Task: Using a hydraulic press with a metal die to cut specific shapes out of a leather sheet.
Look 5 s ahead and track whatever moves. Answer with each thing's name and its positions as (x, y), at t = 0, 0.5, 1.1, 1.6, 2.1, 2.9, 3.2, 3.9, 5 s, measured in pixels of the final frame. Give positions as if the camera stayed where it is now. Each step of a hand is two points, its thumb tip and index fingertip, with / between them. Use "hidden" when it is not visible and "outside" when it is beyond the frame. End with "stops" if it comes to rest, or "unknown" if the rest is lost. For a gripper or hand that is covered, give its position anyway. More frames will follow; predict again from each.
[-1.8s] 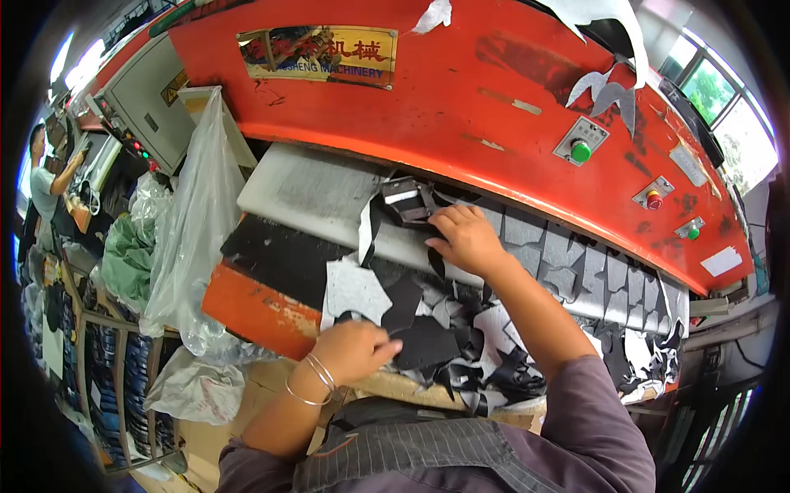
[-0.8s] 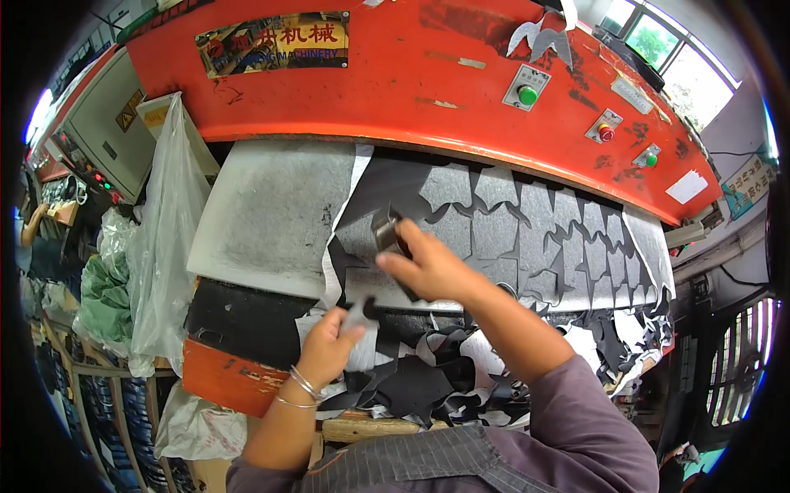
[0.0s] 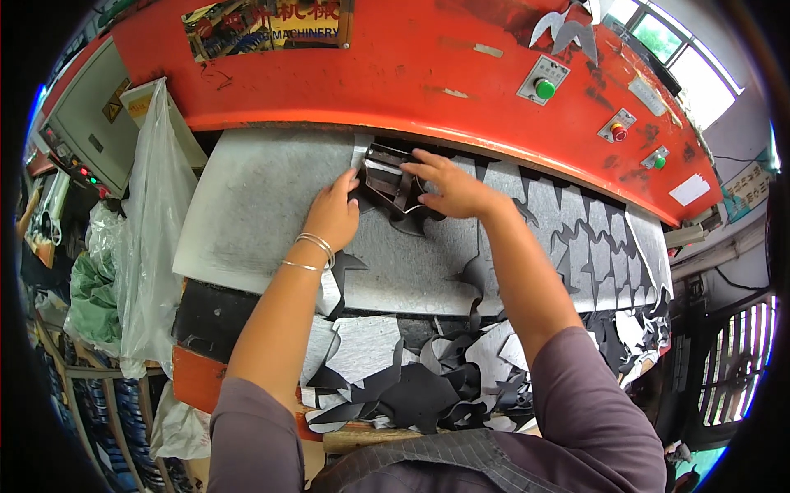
metal cutting die: (390, 180) (387, 175) (395, 174) (396, 173) (396, 179) hidden hidden (379, 187) (579, 285)
sliding table with white cutting board: (426, 228) (426, 228) (426, 228) (426, 228) (426, 228) (426, 228) (436, 243) (445, 208) (445, 208)
left hand: (352, 201)/(351, 172) (351, 207)/(348, 173) (369, 210)/(352, 173) (363, 208)/(350, 171) (366, 209)/(350, 172) (504, 365)/(486, 362) (400, 446)/(385, 450) (377, 291)/(365, 269) (464, 369)/(438, 335)
right hand: (421, 200)/(409, 162) (417, 174)/(418, 168) (421, 209)/(449, 154) (419, 211)/(442, 153) (437, 220)/(461, 172) (696, 275)/(696, 261) (640, 285)/(645, 260) (393, 212)/(402, 187) (561, 309)/(561, 302)

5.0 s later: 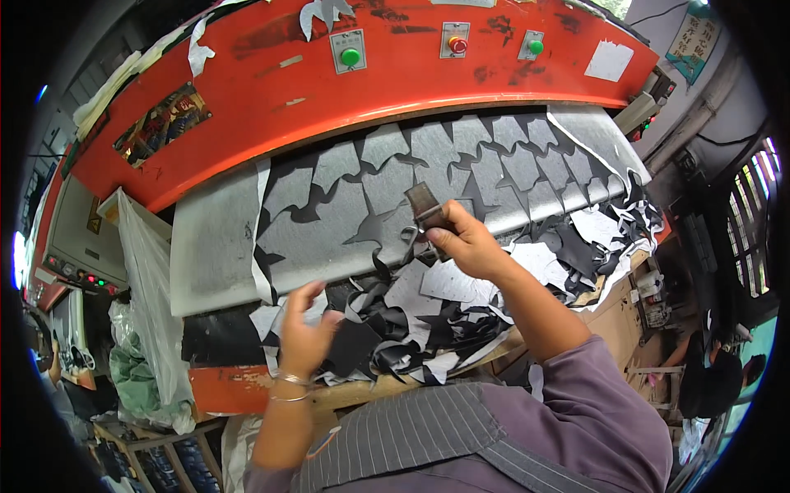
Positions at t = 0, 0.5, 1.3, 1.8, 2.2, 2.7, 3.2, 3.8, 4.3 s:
metal cutting die: (426, 207) (453, 218) (518, 181) stops
bunch of black leather cutouts: (349, 343) (328, 302) (297, 317) (276, 328) (208, 397) (375, 281) (430, 277) (466, 295) (272, 335)
bunch of white-backed leather cutouts: (595, 228) (595, 228) (595, 228) (595, 228) (575, 219) (581, 220) (553, 260) (530, 274) (534, 278)
star-shaped white leather cutouts: (454, 282) (454, 282) (450, 275) (520, 239) (534, 252) (534, 252) (534, 252) hidden hidden
left hand: (338, 310)/(318, 288) (316, 309)/(310, 307) (300, 331)/(280, 326) (270, 331)/(263, 338) (200, 389)/(209, 382) (378, 276)/(379, 284) (427, 278)/(425, 272) (468, 308)/(458, 275) (274, 341)/(264, 350)
right hand: (428, 236)/(429, 230) (466, 238)/(467, 228) (466, 276)/(483, 243) (549, 233)/(544, 231) (585, 226)/(596, 215) (598, 213)/(591, 210) (571, 258)/(561, 231) (542, 263)/(534, 238) (546, 266)/(536, 238)

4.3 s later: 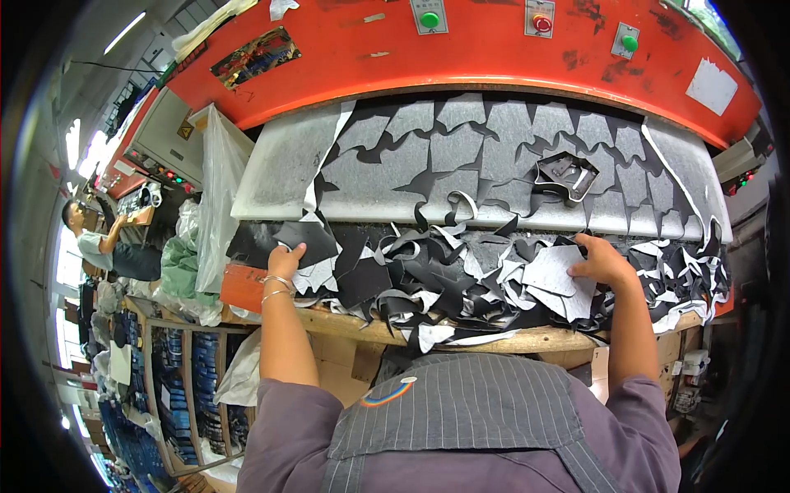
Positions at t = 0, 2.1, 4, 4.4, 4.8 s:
bunch of black leather cutouts: (306, 242) (563, 408) hidden hidden hidden
bunch of white-backed leather cutouts: (558, 279) (531, 459) hidden hidden hidden
pale grey leather cutout: hidden hidden (481, 320) (487, 295) (527, 472)
left hand: (304, 245)/(294, 252) (527, 403)/(528, 412) (485, 254)/(501, 237) (503, 275)/(521, 263) (557, 368)/(580, 363)
right hand: (575, 272)/(577, 240) (523, 435)/(541, 428) (480, 321)/(476, 335) (487, 302)/(486, 301) (517, 478)/(514, 474)

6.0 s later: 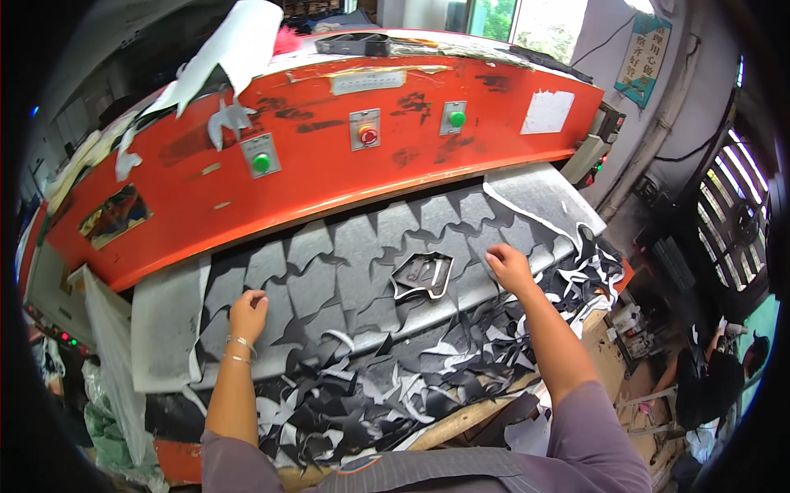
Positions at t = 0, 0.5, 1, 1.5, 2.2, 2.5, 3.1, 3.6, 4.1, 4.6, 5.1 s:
metal cutting die: (422, 275) (422, 275) (422, 275) (422, 275) (462, 314) (493, 353) (493, 353) (483, 350) (506, 255) (523, 222) (520, 221)
black leather sheet: (377, 271) (373, 260) (385, 250) (398, 252) (394, 253) (394, 253) (361, 260) (359, 254) (392, 252) stops
left hand: (266, 298)/(262, 295) (303, 272)/(290, 276) (302, 316)/(292, 321) (361, 388)/(350, 387) (365, 434)/(343, 415) (361, 356)/(350, 342) (211, 330)/(195, 326) (212, 322)/(205, 335) (244, 299)/(226, 289) (519, 256)/(507, 245) (527, 248)/(504, 223)
right hand: (487, 258)/(489, 252) (500, 205)/(521, 200) (523, 219)/(533, 223) (566, 251)/(575, 248) (487, 336)/(485, 327) (494, 300)/(497, 278) (530, 292)/(537, 287) (481, 334)/(481, 323) (527, 240)/(527, 243) (521, 206)/(515, 208) (544, 229)/(542, 205)

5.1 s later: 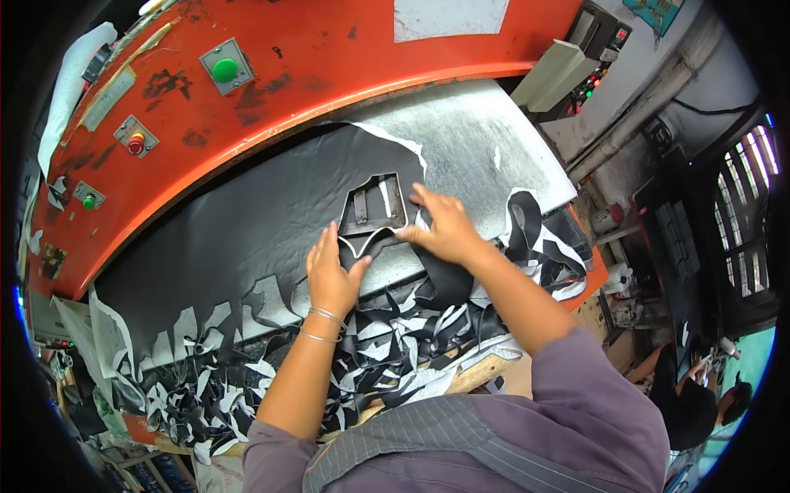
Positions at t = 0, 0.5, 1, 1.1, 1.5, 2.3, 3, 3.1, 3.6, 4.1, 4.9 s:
metal cutting die: (373, 212) (382, 211) (383, 211) (384, 213) (383, 222) (383, 222) (383, 222) (387, 219) (407, 235) (379, 169) (359, 176)
sliding table with white cutting board: (309, 228) (309, 228) (309, 228) (309, 228) (309, 228) (302, 286) (302, 262) (310, 233) stops
white-backed leather cutout: hidden hidden hidden hidden hidden hidden hidden hidden (386, 237) (418, 258) (409, 325)
left hand: (370, 263)/(330, 224) (373, 261)/(342, 223) (374, 260)/(342, 227) (376, 261)/(344, 228) (230, 288)/(203, 265) (292, 439)/(288, 431) (310, 436)/(304, 434) (303, 391)/(299, 392) (404, 269)/(377, 220) (388, 280)/(395, 269) (348, 277)/(330, 244)
right hand: (400, 235)/(417, 185) (404, 241)/(419, 202) (404, 243)/(420, 204) (404, 243)/(421, 204) (423, 264)/(450, 227) (375, 439)/(380, 412) (366, 382)/(376, 344) (371, 279)/(385, 236) (423, 257)/(417, 235) (386, 200)/(388, 178) (383, 192)/(384, 164)

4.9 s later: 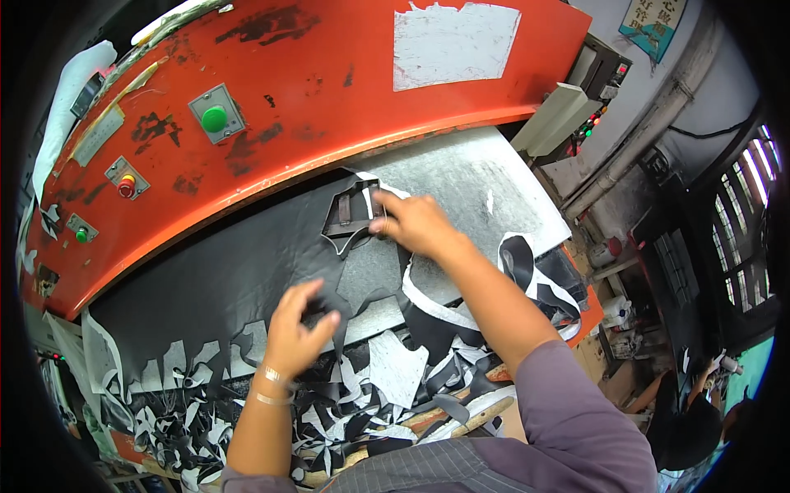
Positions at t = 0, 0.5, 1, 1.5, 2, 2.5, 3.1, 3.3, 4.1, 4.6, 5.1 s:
metal cutting die: (353, 214) (364, 221) (368, 200) (378, 194) (388, 215) (388, 215) (388, 215) (388, 215) (436, 214) (469, 368) (471, 384)
sliding table with white cutting board: (302, 259) (302, 259) (302, 259) (302, 259) (302, 259) (302, 259) (295, 302) (288, 296) (299, 270) stops
white-backed leather cutout: (396, 367) (396, 367) (396, 367) (396, 367) (396, 367) (396, 367) (396, 367) (396, 367) (416, 374) (410, 369) (375, 391)
left hand: (336, 320)/(320, 285) (329, 250)/(313, 220) (344, 254)/(321, 218) (359, 248)/(352, 216) (239, 281)/(219, 254) (102, 337)/(86, 319) (321, 470)/(317, 469) (323, 479)/(315, 475) (412, 384)/(394, 346) (430, 397)/(406, 369) (356, 416)/(355, 403)
right hand: (376, 233)/(378, 204) (393, 215)/(399, 198) (403, 189)/(397, 185) (408, 217)/(409, 180) (422, 225)/(441, 180) (218, 286)/(252, 256) (382, 465)/(371, 453) (385, 474)/(369, 452) (438, 260)/(453, 216) (495, 406)/(462, 361) (492, 424)/(451, 401)

